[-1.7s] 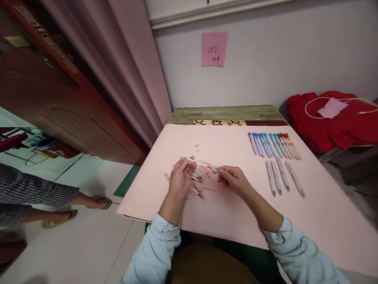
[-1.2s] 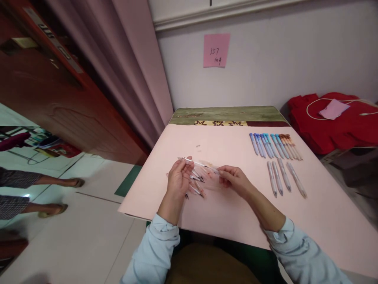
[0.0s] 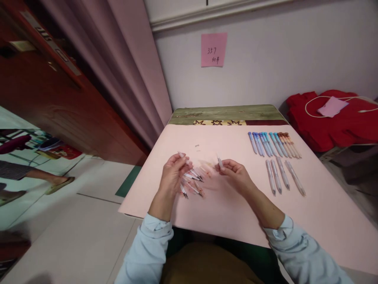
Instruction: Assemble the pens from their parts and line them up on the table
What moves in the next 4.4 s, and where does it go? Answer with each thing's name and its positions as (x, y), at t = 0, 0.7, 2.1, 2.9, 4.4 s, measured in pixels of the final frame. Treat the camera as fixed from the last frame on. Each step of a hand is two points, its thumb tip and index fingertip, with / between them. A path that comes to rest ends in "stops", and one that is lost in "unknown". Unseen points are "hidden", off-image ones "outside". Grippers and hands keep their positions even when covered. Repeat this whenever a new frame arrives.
white ink refill: (218, 159) (225, 152) (228, 150) (228, 151) (224, 153)
left hand: (188, 158)/(185, 156) (168, 182)/(166, 179) (161, 178)/(160, 181) (175, 185)/(173, 187) (192, 190)/(194, 190)
right hand: (221, 169)/(219, 167) (225, 166)/(226, 162) (227, 163)/(226, 161) (227, 163)/(227, 161) (223, 166)/(223, 163)

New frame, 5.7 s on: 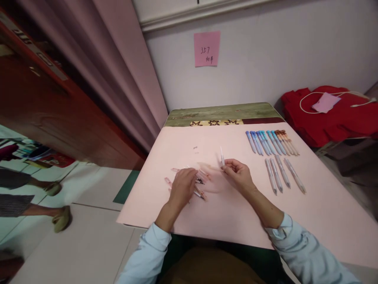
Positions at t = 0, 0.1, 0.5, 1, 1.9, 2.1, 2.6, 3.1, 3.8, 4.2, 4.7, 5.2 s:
left hand: (195, 178)/(199, 174) (200, 183)/(205, 178) (185, 181)/(189, 177) (184, 185)/(188, 177) (170, 184)/(173, 181) (179, 180)/(180, 179) (176, 174)/(176, 176) (181, 190)/(184, 192) (200, 197)/(203, 196) (207, 201)/(209, 203) (184, 178)/(187, 175) (174, 170)/(176, 168)

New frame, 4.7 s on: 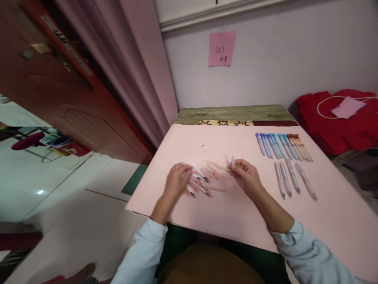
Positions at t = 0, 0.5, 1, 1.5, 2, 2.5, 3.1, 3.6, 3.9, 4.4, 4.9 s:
translucent pen front barrel: (233, 163) (233, 163) (236, 162) (235, 162) (234, 163) (234, 163) (234, 162) (234, 163) (234, 163) (230, 163) (223, 169)
white ink refill: (233, 155) (232, 152) (234, 151) (234, 151) (232, 153) (232, 153) (232, 152) (232, 152) (231, 153) (227, 153) (216, 163)
pink patterned pen upper barrel: (176, 179) (176, 179) (176, 179) (176, 179) (176, 179) (176, 178) (176, 177) (176, 176) (176, 175) (197, 146) (202, 153)
left hand: (191, 172)/(194, 171) (181, 165)/(183, 163) (179, 164)/(182, 162) (178, 165)/(181, 161) (176, 189)/(179, 186) (179, 180)/(181, 180) (180, 174)/(173, 174) (179, 175)/(174, 174) (177, 175)/(174, 174) (198, 142)/(194, 144) (199, 147)/(195, 149)
right hand: (231, 167)/(233, 165) (233, 163)/(229, 162) (236, 163)/(232, 161) (236, 163)/(233, 162) (234, 165)/(233, 163) (234, 165)/(232, 164) (234, 164)/(233, 164) (234, 164)/(232, 163) (234, 164)/(233, 163) (230, 166)/(230, 164) (223, 171)/(222, 171)

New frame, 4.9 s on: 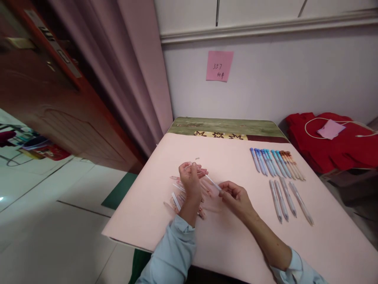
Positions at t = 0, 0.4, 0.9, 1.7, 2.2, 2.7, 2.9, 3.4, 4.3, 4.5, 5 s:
translucent pen front barrel: (219, 189) (218, 189) (221, 187) (227, 184) (226, 183) (226, 184) (226, 184) (223, 181) (221, 182) (225, 181) (270, 200)
pink patterned pen upper barrel: (197, 170) (197, 170) (197, 169) (211, 169) (210, 169) (211, 169) (210, 169) (211, 169) (212, 169) (216, 168) (264, 186)
left hand: (195, 163)/(190, 164) (196, 164)/(191, 165) (198, 164)/(191, 164) (217, 170)/(213, 171) (217, 171)/(214, 172) (216, 171)/(212, 172) (216, 171)/(212, 172) (216, 172)/(213, 173) (218, 172)/(214, 173) (223, 172)/(218, 172) (199, 187)/(197, 184)
right hand: (220, 191)/(218, 190) (220, 192)/(218, 190) (222, 190)/(220, 188) (224, 185)/(227, 184) (228, 182)/(223, 187) (225, 184)/(225, 184) (229, 181)/(224, 189) (225, 184)/(225, 188) (223, 186)/(222, 191) (225, 185)/(225, 183) (273, 205)/(274, 208)

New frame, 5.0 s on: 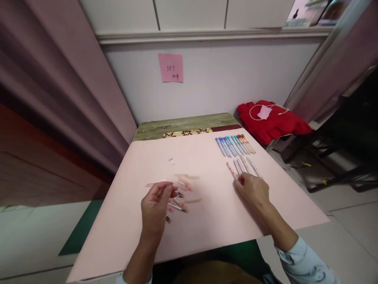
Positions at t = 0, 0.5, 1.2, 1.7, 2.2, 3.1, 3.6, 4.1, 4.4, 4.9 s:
translucent pen front barrel: (236, 177) (245, 173) (246, 181) stops
pink patterned pen upper barrel: (230, 167) (240, 164) stops
white ink refill: hidden hidden hidden hidden hidden (159, 184) (157, 187) (162, 185) (165, 186) (169, 188)
left hand: (174, 185)/(172, 184) (150, 205)/(149, 203) (139, 210)/(138, 210) (155, 194)/(159, 195) (146, 193)/(154, 192) (161, 179)/(161, 183) (156, 181)/(157, 185) (162, 181)/(163, 184) (165, 182)/(166, 185) (170, 183)/(172, 185)
right hand: (238, 180)/(240, 182) (246, 176)/(250, 178) (191, 178)/(192, 180) (192, 178)/(193, 181) (192, 176)/(193, 179) (190, 193)/(192, 192) (193, 191)/(195, 192) (189, 193)/(188, 192) (189, 194)/(188, 193) (187, 196)/(188, 195)

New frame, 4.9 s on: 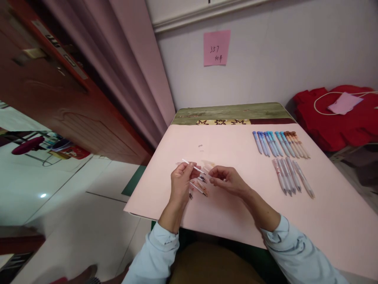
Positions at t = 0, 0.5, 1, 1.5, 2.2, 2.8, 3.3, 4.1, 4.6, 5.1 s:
white ink refill: (194, 167) (201, 167) (206, 167) (221, 151) (209, 162) (195, 171) hidden hidden hidden hidden
translucent pen front barrel: (209, 176) (209, 175) (212, 174) (224, 162) (215, 168) (206, 177) (208, 173) stops
translucent pink pen upper barrel: hidden hidden hidden hidden (191, 169) (185, 164) (191, 164) stops
left hand: (195, 163)/(197, 166) (205, 169)/(204, 165) (194, 168)/(194, 163) (211, 196)/(200, 184) (202, 170)/(190, 164) (191, 163)/(180, 160) (199, 165)/(197, 167) stops
right hand: (209, 179)/(210, 179) (211, 178)/(209, 176) (212, 176)/(209, 173) (224, 162)/(223, 161) (214, 171)/(214, 171) (207, 180)/(207, 181) (208, 176)/(212, 174) (207, 174)/(210, 177) (210, 170)/(210, 180) (209, 173)/(209, 179)

